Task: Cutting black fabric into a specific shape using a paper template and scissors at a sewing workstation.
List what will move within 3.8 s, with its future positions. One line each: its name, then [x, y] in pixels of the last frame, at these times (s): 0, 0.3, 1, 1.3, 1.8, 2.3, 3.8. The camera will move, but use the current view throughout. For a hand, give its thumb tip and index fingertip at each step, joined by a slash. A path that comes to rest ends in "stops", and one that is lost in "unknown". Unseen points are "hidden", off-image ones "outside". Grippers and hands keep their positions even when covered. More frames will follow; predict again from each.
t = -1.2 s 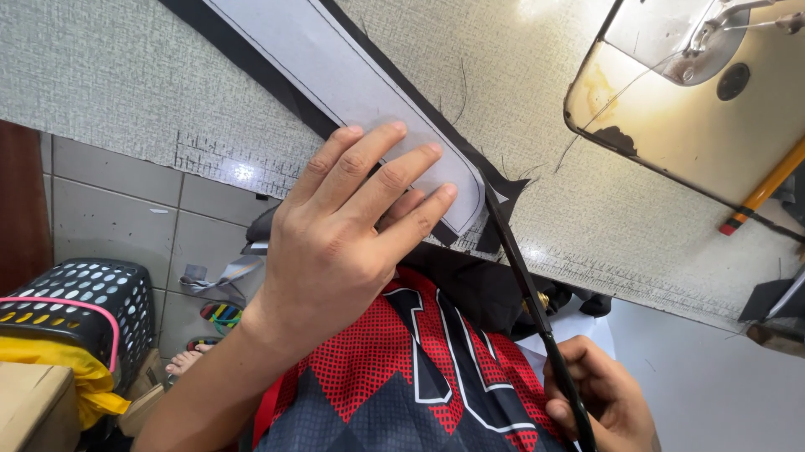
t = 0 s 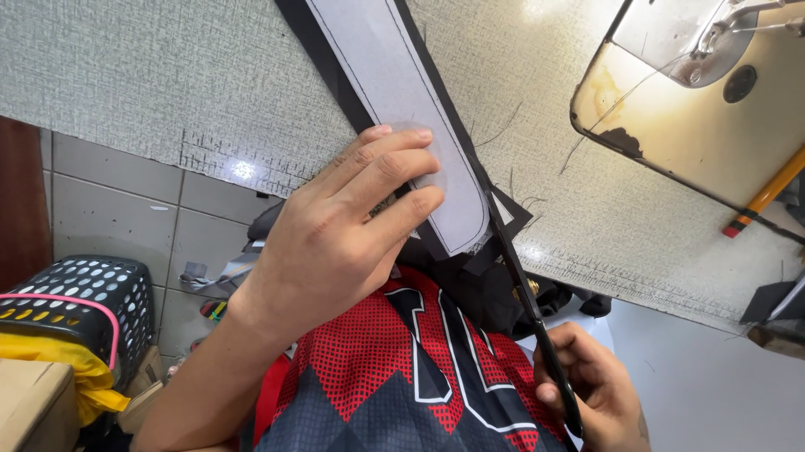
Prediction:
black fabric with white paper template: [396, 103] [402, 111] [411, 109] [403, 117] [405, 132] [403, 145] [427, 160]
black tailor's scissors: [528, 301] [536, 303] [523, 288] [545, 311] [553, 307] [550, 313] [518, 280]
left hand: [414, 188]/[433, 197] [430, 204]/[433, 207] [420, 161]/[411, 129] [427, 163]/[374, 60] [432, 176]/[369, 83] [426, 182]/[366, 93] [444, 218]/[399, 127]
right hand: [537, 387]/[540, 366] [564, 398]/[551, 364] [539, 382]/[541, 363] [591, 408]/[560, 372] [606, 406]/[572, 364] [620, 397]/[555, 360] [527, 374]/[528, 346]

